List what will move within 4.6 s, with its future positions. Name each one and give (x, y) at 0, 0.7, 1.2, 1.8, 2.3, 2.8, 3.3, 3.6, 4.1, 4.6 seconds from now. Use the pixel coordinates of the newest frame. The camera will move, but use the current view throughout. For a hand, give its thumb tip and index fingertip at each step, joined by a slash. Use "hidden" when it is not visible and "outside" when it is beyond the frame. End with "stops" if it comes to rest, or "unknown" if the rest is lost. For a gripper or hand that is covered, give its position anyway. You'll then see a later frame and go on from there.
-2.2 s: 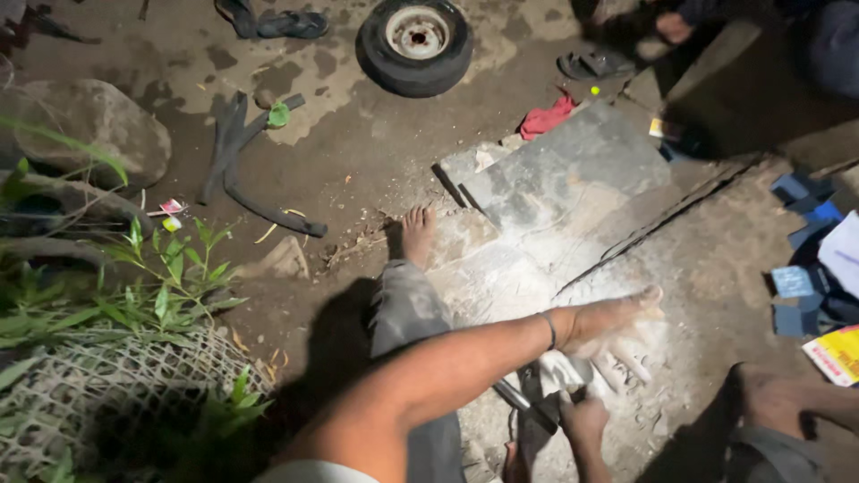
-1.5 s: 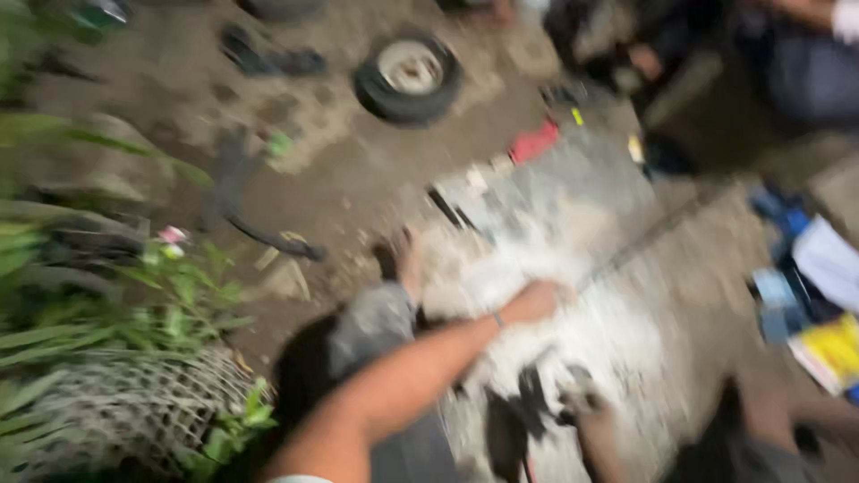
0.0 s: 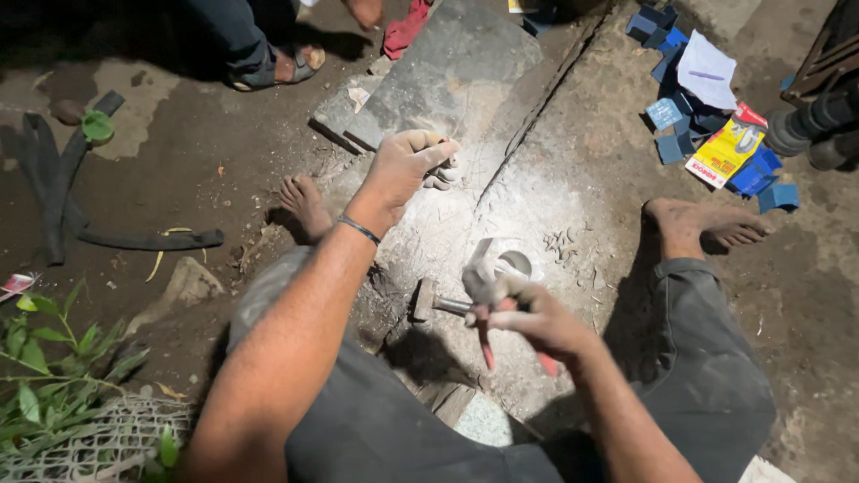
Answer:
red-handled pliers: (499, 322) (490, 234) (487, 234) (488, 236) (495, 239) (498, 228) (503, 224) (503, 229) (496, 248) hidden
small copper wire piece: (447, 142) (469, 168) (469, 169) (482, 178) (468, 167) (476, 171) (478, 178) (479, 183) (472, 176) (463, 183)
left hand: (453, 145)/(452, 154) (465, 157)/(466, 159) (468, 168)/(469, 161) (476, 178)/(479, 170) (465, 161)/(468, 153) (472, 178)/(473, 172) (470, 185)/(475, 177) (470, 189)/(475, 181) (468, 177)/(469, 176) (455, 192)/(462, 183)
right hand: (494, 324)/(491, 313) (477, 261)/(480, 269) (478, 257)/(487, 267) (472, 256)/(475, 273) (479, 263)/(482, 272) (485, 258)/(491, 245) (496, 265)/(511, 234) (504, 271)/(501, 243) (490, 286)/(498, 264) (467, 343)/(469, 334)

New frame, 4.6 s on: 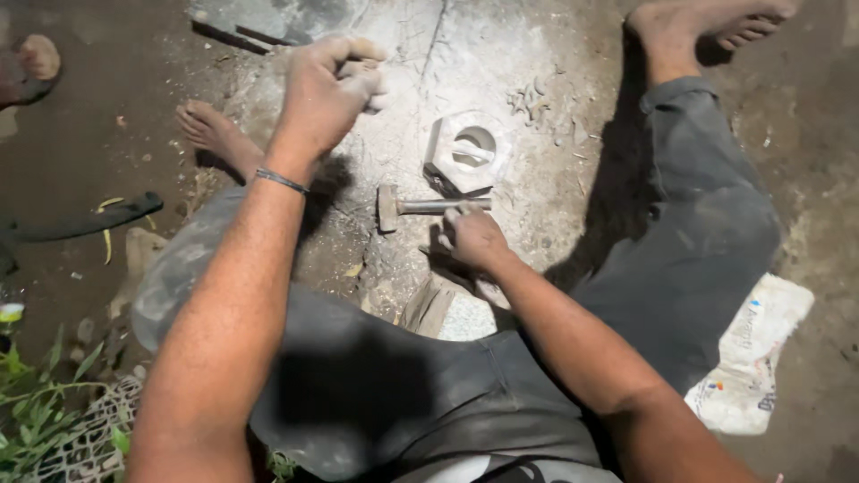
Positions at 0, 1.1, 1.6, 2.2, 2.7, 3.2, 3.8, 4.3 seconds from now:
metal-handled hammer: (421, 207) (516, 146) (457, 155) (481, 146) (483, 150) (487, 143) (461, 238) (461, 238)
small copper wire piece: (376, 62) (421, 134) (426, 146) (433, 146) (428, 143) (429, 145) (447, 144) hidden
left hand: (369, 78)/(376, 62) (416, 137)/(417, 135) (426, 142)/(424, 139) (425, 146)/(426, 144) (422, 145)/(421, 140) (422, 149)/(424, 147) (446, 147)/(447, 138) (344, 51)/outside
right hand: (451, 244)/(452, 233) (492, 160)/(500, 175) (445, 168)/(458, 167) (467, 160)/(474, 164) (468, 166)/(478, 171) (466, 159)/(473, 160) (474, 162)/(467, 175) (478, 142)/(485, 140)

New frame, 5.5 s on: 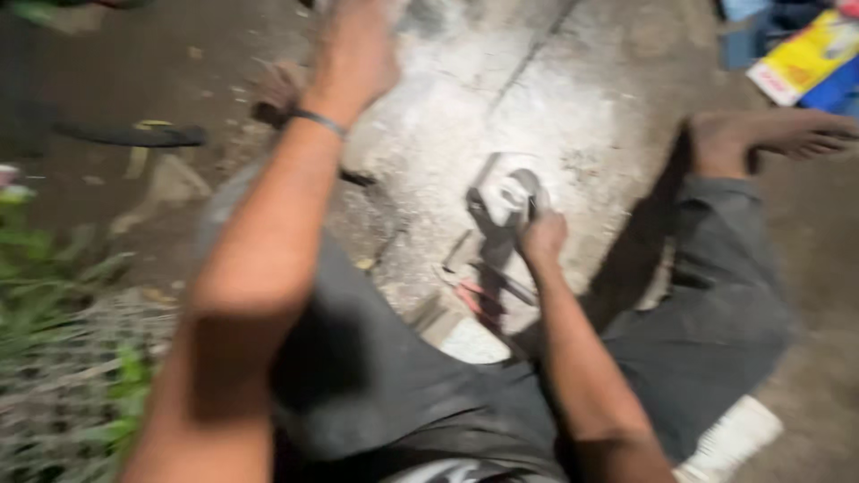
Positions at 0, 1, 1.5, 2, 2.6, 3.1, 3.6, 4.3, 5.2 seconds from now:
red-handled pliers: (468, 291) (468, 291) (468, 291) (467, 291) (548, 206) (559, 195) stops
small copper wire piece: hidden (547, 160) (543, 163) (526, 117) (518, 126) (527, 138) (516, 138) (525, 135) (510, 141)
left hand: (396, 36)/(391, 13) (459, 118)/(460, 88) (537, 157)/(541, 154) (522, 126)/(522, 114) (517, 131)/(522, 120) (523, 145)/(529, 134) (514, 142)/(515, 138) (522, 139)/(526, 130) (499, 135)/(512, 133)
right hand: (530, 203)/(535, 202) (540, 167)/(542, 145) (521, 182)/(556, 142) (461, 294)/(475, 299) (539, 235)/(548, 228) (546, 225)/(558, 202) (546, 224)/(563, 204) (533, 220)/(543, 207) (532, 220)/(541, 206)

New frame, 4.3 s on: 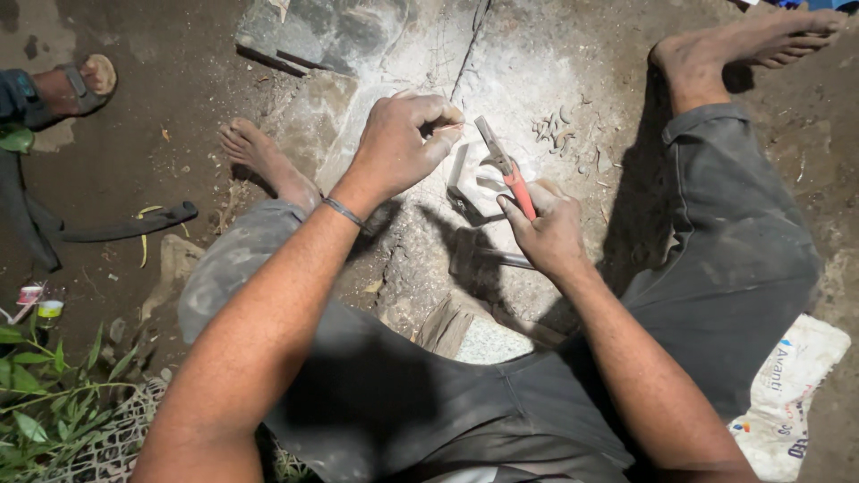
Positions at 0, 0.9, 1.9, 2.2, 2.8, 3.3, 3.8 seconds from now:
red-handled pliers: (511, 174) (507, 175) (476, 211) (480, 216) (453, 241) stops
metal-handled hammer: (490, 255) (490, 255) (490, 255) (490, 255) (481, 235) (490, 151) (477, 155)
small copper wire piece: (456, 126) (448, 135) (454, 143) (432, 134) (461, 160) hidden hidden
left hand: (455, 131)/(456, 121) (436, 133)/(447, 126) (448, 147)/(453, 134) (426, 141)/(432, 136) (453, 159)/(453, 158) stops
right hand: (502, 203)/(508, 187) (500, 204)/(506, 186) (500, 244)/(494, 225) (489, 256)/(501, 243) (482, 256)/(494, 234) (487, 178)/(486, 177) (474, 181)/(479, 180)

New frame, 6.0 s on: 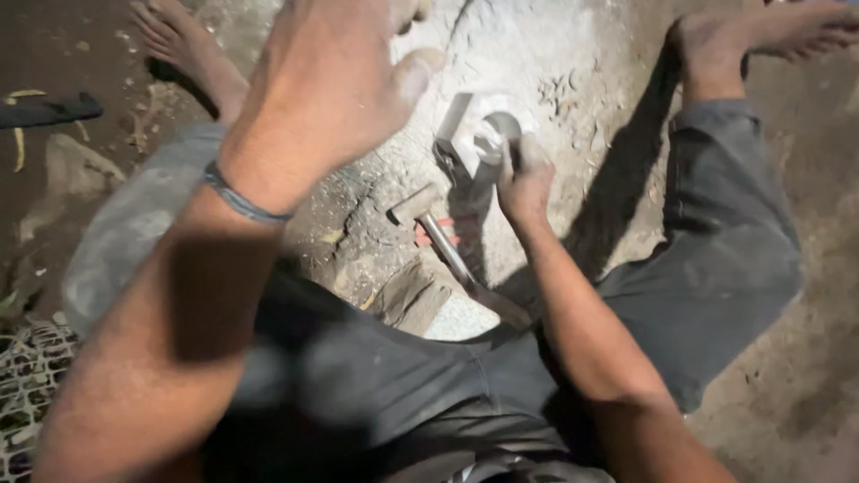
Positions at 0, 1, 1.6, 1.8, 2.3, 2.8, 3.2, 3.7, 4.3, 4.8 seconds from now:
small copper wire piece: hidden (534, 123) hidden hidden hidden hidden hidden (557, 105) (566, 121) hidden
left hand: (434, 50)/(407, 0) (426, 52)/(408, 15) (433, 57)/(410, 25) (428, 58)/(412, 23) (429, 72)/(410, 42) (430, 86)/(417, 58) (432, 87)/(425, 64) (439, 89)/(426, 61) (435, 103)/(427, 74) (421, 75)/(431, 55)
right hand: (504, 138)/(511, 144) (530, 122)/(539, 118) (499, 144)/(513, 148) (503, 140)/(507, 141) (499, 139)/(505, 135) (499, 149)/(505, 144) (514, 117)/(510, 114) (568, 120)/(551, 105) (586, 127)/(579, 117) (513, 127)/(526, 134)

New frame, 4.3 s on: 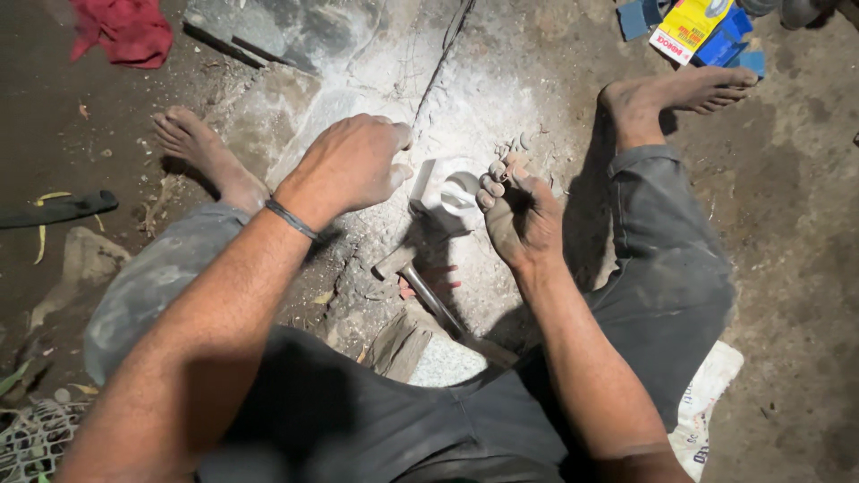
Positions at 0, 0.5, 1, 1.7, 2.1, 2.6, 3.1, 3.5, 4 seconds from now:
white printed sack with orange stripe: (705, 407) (705, 407) (705, 407) (705, 407) (725, 433) (691, 363) stops
left hand: (406, 171)/(397, 151) (394, 153)/(400, 138) (405, 160)/(400, 138) (346, 206)/(339, 185) (376, 185)/(371, 162) (433, 158)/(427, 134) (444, 141)/(433, 117) (462, 155)/(467, 139) (472, 154)/(474, 151)
right hand: (523, 174)/(517, 168) (477, 185)/(488, 189) (531, 177)/(531, 158) (585, 366)/(577, 363) (636, 374)/(629, 371) (713, 182)/(708, 186) (524, 147)/(526, 142) (537, 120)/(543, 127) (486, 179)/(500, 167)

